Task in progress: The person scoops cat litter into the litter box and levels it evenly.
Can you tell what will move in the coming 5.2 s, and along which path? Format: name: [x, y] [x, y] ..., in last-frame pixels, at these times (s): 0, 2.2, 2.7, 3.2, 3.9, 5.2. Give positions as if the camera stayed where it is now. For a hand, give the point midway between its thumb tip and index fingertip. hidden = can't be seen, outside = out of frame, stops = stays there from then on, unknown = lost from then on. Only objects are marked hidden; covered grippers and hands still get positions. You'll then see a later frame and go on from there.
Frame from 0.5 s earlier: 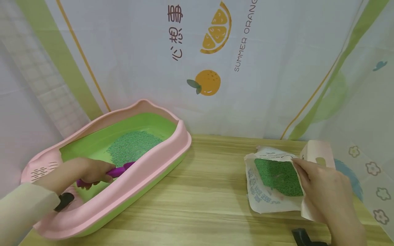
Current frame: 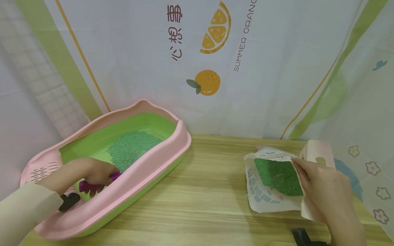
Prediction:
purple plastic scoop: [116, 176] hidden hidden [95, 136] [124, 135] [195, 173]

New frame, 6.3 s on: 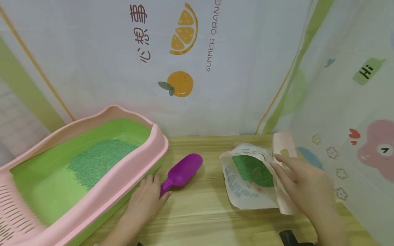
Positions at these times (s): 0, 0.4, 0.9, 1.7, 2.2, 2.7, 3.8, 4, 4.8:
left hand: [163, 184] [201, 170] [216, 157] [218, 157] [215, 156] [217, 157] [223, 161] stops
right hand: [271, 160] [308, 189] [276, 208] [284, 212] [289, 216] [292, 205] [298, 176] [290, 158] [263, 155]

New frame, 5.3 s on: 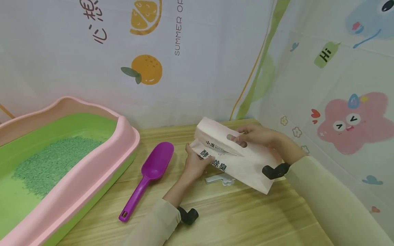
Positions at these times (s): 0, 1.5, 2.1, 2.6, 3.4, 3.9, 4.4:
left hand: [197, 149] [201, 150] [221, 153] [220, 154] [221, 153] [219, 150] [215, 148]
right hand: [234, 142] [235, 169] [234, 169] [226, 177] [221, 179] [220, 181] [224, 176]

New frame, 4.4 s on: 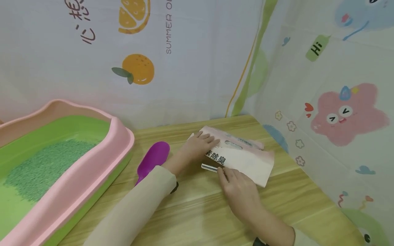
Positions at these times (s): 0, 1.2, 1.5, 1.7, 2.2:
white sealing clip: [215, 170] [221, 159] [222, 157] [222, 157] hidden
right hand: [220, 173] [223, 165] [224, 163] [225, 163] unknown

